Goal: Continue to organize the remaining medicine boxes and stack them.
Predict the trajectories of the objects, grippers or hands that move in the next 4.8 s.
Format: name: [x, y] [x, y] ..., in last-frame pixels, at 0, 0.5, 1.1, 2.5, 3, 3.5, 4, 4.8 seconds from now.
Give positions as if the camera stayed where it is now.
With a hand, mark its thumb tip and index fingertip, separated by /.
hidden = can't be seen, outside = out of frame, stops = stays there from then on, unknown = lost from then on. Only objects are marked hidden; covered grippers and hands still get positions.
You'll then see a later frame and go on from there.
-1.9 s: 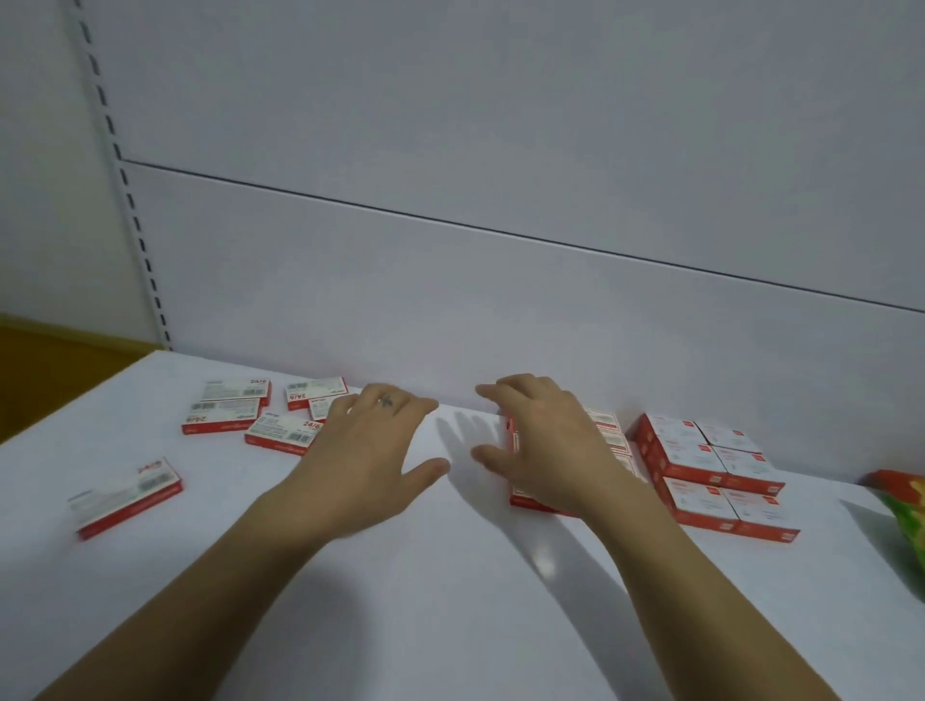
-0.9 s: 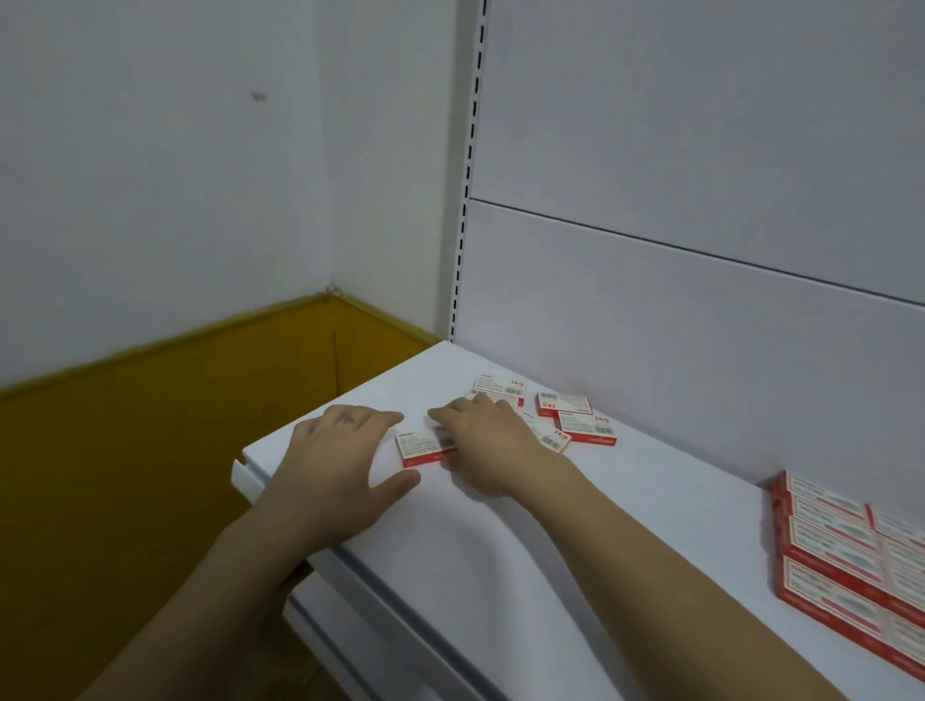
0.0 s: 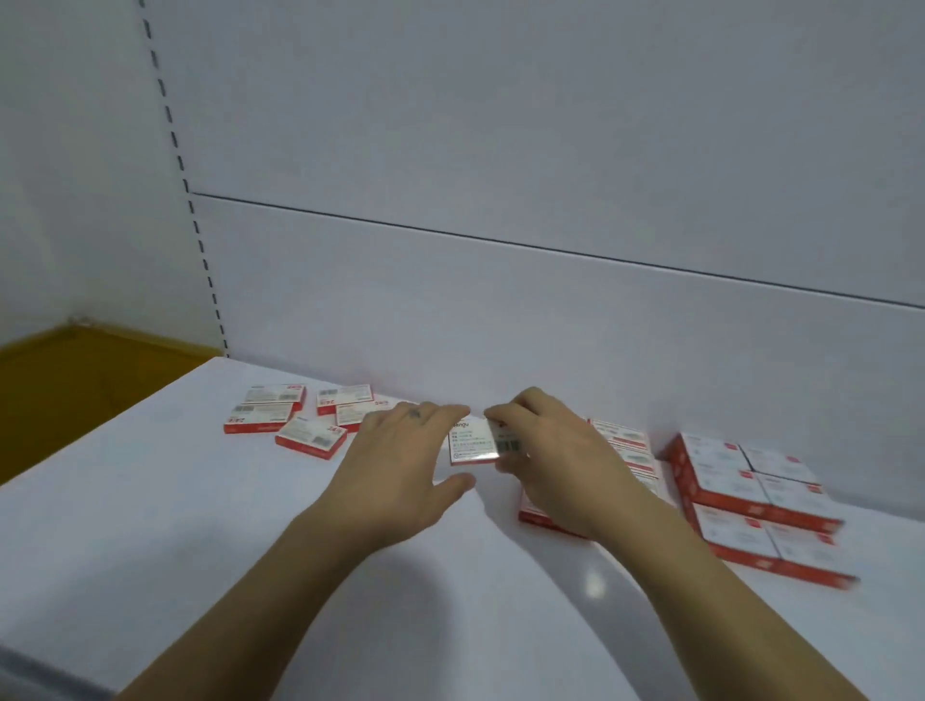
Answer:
small red and white box: [483, 441] [712, 466] [729, 505] [739, 498] [761, 502] [764, 505] [757, 486] [664, 499]
left hand: [479, 468]/[470, 395] [683, 487]/[688, 446] [701, 524]/[698, 474] [721, 525]/[714, 445] [723, 510]/[694, 458] [728, 531]/[738, 471] [692, 468]/[706, 442] [642, 504]/[645, 451]
right hand: [496, 449]/[482, 408] [703, 480]/[694, 425] [705, 517]/[716, 454] [733, 507]/[722, 488] [728, 526]/[718, 447] [756, 482]/[756, 489] [756, 484]/[755, 451] [700, 509]/[688, 464]

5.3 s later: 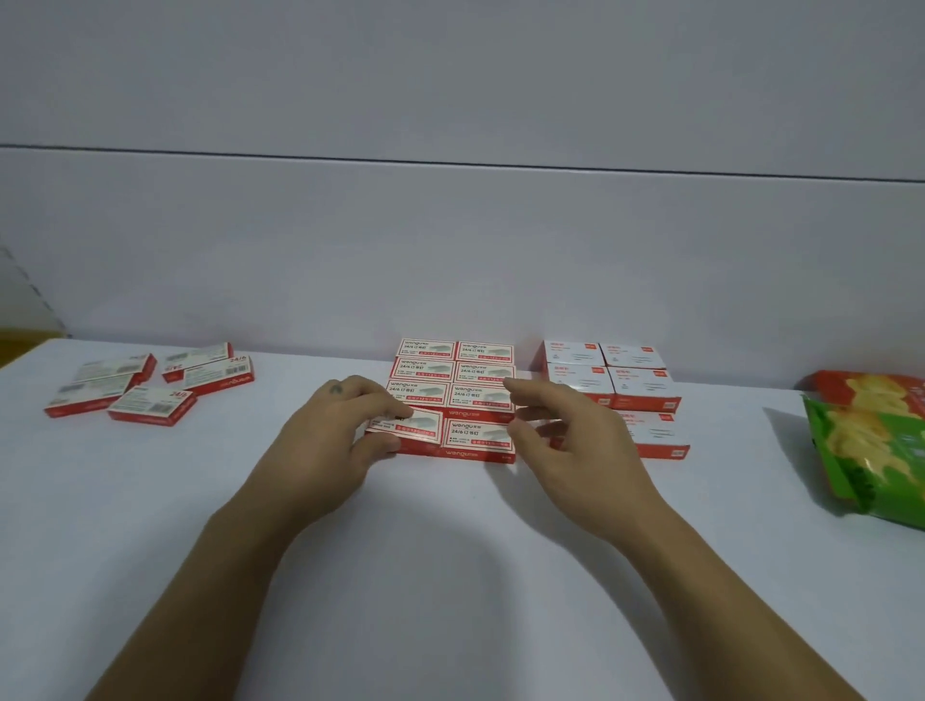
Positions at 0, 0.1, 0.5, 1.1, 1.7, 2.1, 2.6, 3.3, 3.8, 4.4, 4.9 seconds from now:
small red and white box: [152, 405] [152, 405] [152, 405] [152, 405] [152, 405] [152, 405] [152, 405] [148, 413] [368, 391] [562, 384] [553, 403]
left hand: [395, 429]/[408, 403] [400, 430]/[412, 404] [418, 437]/[412, 413] [416, 435]/[411, 413] [420, 432]/[412, 401] [303, 432]/[289, 373] [70, 455]/[55, 404] [98, 436]/[86, 376] [340, 427]/[327, 344] [553, 408]/[552, 374] [557, 430]/[548, 386]
right hand: [510, 418]/[501, 374] [507, 419]/[498, 376] [498, 427]/[491, 385] [491, 434]/[481, 394] [464, 443]/[459, 386] [335, 429]/[339, 354] [126, 432]/[145, 378] [148, 426]/[139, 368] [373, 405]/[347, 329] [570, 403]/[573, 343] [554, 427]/[576, 349]

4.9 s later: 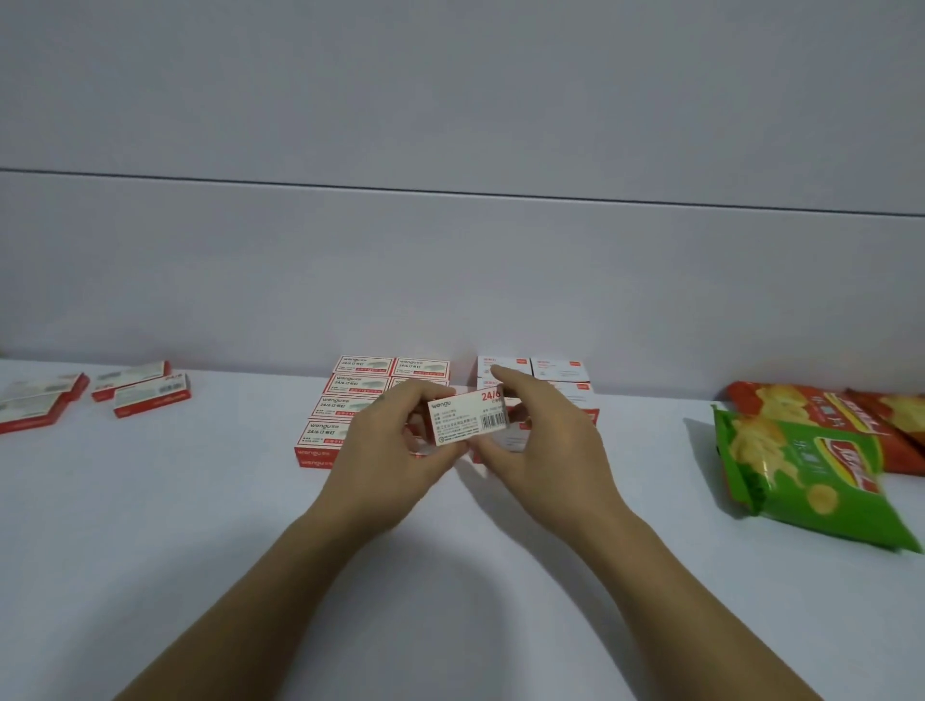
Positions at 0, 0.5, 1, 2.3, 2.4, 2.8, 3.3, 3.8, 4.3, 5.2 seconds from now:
small red and white box: [468, 415] [474, 421] [478, 422] [472, 404] [476, 422] [480, 399] [464, 402] [432, 406] [404, 437] [396, 441]
left hand: [471, 442]/[460, 399] [466, 457]/[460, 402] [483, 454]/[479, 395] [456, 423]/[431, 360] [449, 420]/[442, 386] [450, 417]/[453, 374] [445, 430]/[445, 363] [407, 419]/[417, 368] [345, 468]/[333, 396] [323, 456]/[311, 391]
right hand: [469, 439]/[491, 364] [439, 443]/[471, 367] [492, 418]/[456, 393] [484, 428]/[482, 391] [472, 447]/[465, 372] [512, 392]/[504, 356] [494, 403]/[492, 372] [449, 426]/[448, 390] [419, 447]/[424, 430] [356, 440]/[365, 375]

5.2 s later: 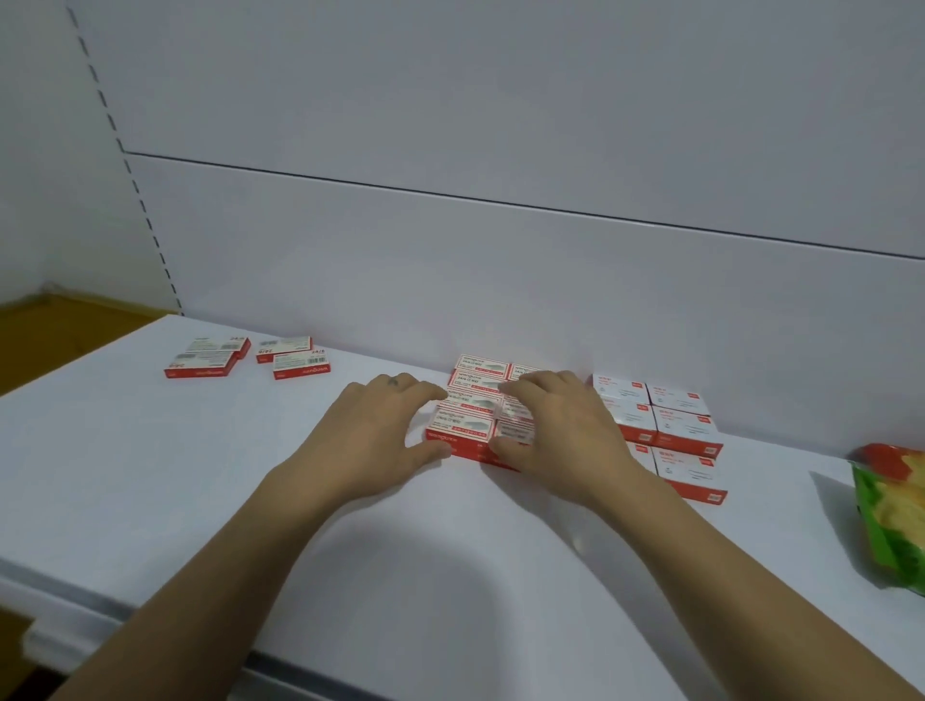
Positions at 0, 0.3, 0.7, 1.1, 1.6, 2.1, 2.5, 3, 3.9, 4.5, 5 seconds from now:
small red and white box: [301, 363] [301, 363] [301, 363] [291, 365] [306, 361] [439, 344] [560, 384] [614, 433] [596, 434] [612, 451] [619, 427]
left hand: [456, 442]/[446, 381] [344, 411]/[335, 358] [220, 385]/[209, 340] [210, 378]/[208, 335] [253, 375]/[254, 328] [411, 375]/[405, 301] [547, 413]/[548, 348] [597, 458]/[598, 412] [602, 465]/[587, 414] [595, 442]/[586, 392] [577, 445]/[595, 401]
right hand: [488, 432]/[497, 374] [388, 404]/[401, 334] [282, 390]/[301, 335] [293, 377]/[312, 331] [313, 372]/[318, 351] [447, 360]/[444, 320] [571, 404]/[566, 358] [620, 456]/[617, 400] [627, 430]/[596, 424] [611, 476]/[598, 409] [631, 429]/[617, 409]

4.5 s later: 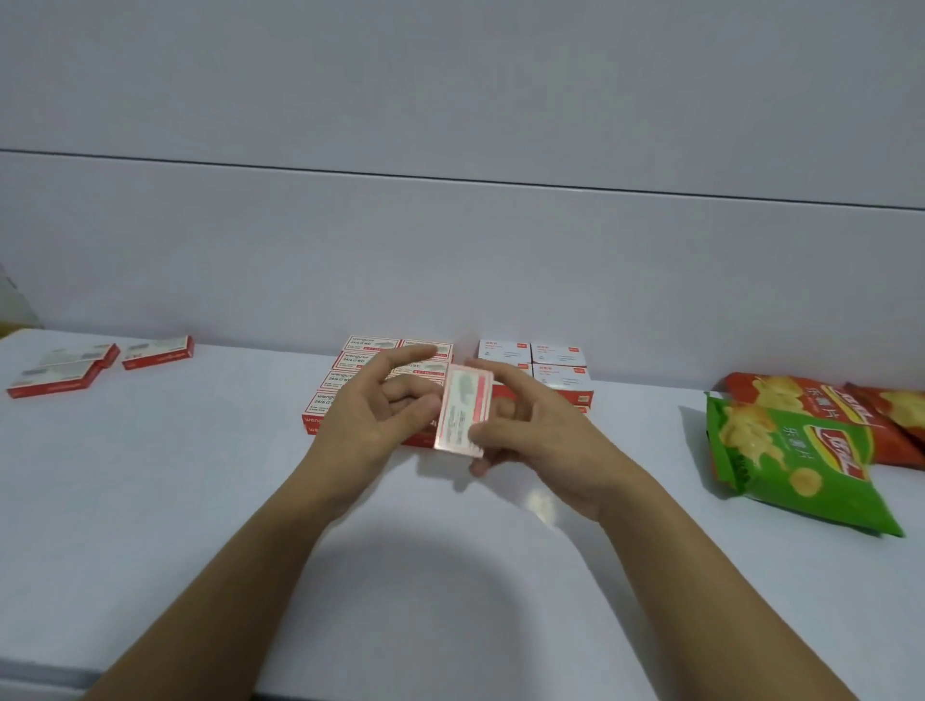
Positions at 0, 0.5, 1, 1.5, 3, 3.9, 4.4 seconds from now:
small red and white box: [464, 411] [474, 386] [445, 396] [316, 450] [312, 443] stops
small red and white box: [53, 379] [53, 379] [53, 379] [53, 379] [53, 379] [28, 379] [52, 386]
left hand: [444, 403]/[440, 356] [440, 409]/[447, 364] [432, 425]/[426, 366] [310, 466]/[314, 424] [189, 381]/[189, 339] outside outside
right hand: [466, 434]/[457, 371] [489, 387]/[471, 369] [462, 400]/[457, 369] [391, 362]/[389, 346] [239, 367]/[245, 310] [28, 394]/[43, 374] [53, 397]/[67, 374]

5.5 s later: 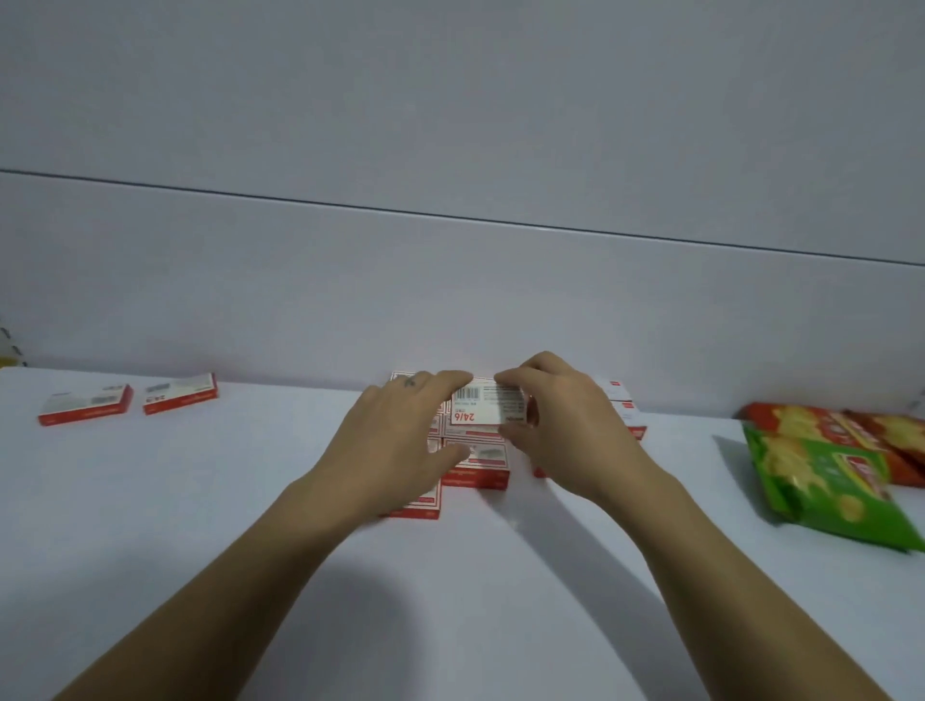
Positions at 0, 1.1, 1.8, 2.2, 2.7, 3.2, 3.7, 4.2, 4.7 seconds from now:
small red and white box: [486, 405] [562, 434] [564, 451] [568, 436] [563, 443] [512, 468] [486, 497] [474, 498] [472, 504]
left hand: [471, 441]/[472, 368] [554, 464]/[552, 418] [579, 478]/[577, 431] [572, 477]/[555, 410] [551, 468]/[542, 419] [500, 498]/[493, 438] [414, 532]/[392, 498] [408, 514]/[388, 492] [340, 446]/[337, 389]
right hand: [501, 421]/[494, 371] [571, 454]/[574, 389] [585, 444]/[553, 419] [580, 435]/[575, 424] [590, 444]/[578, 413] [524, 489]/[510, 446] [503, 514]/[492, 489] [481, 509]/[475, 498] [386, 428]/[382, 356]

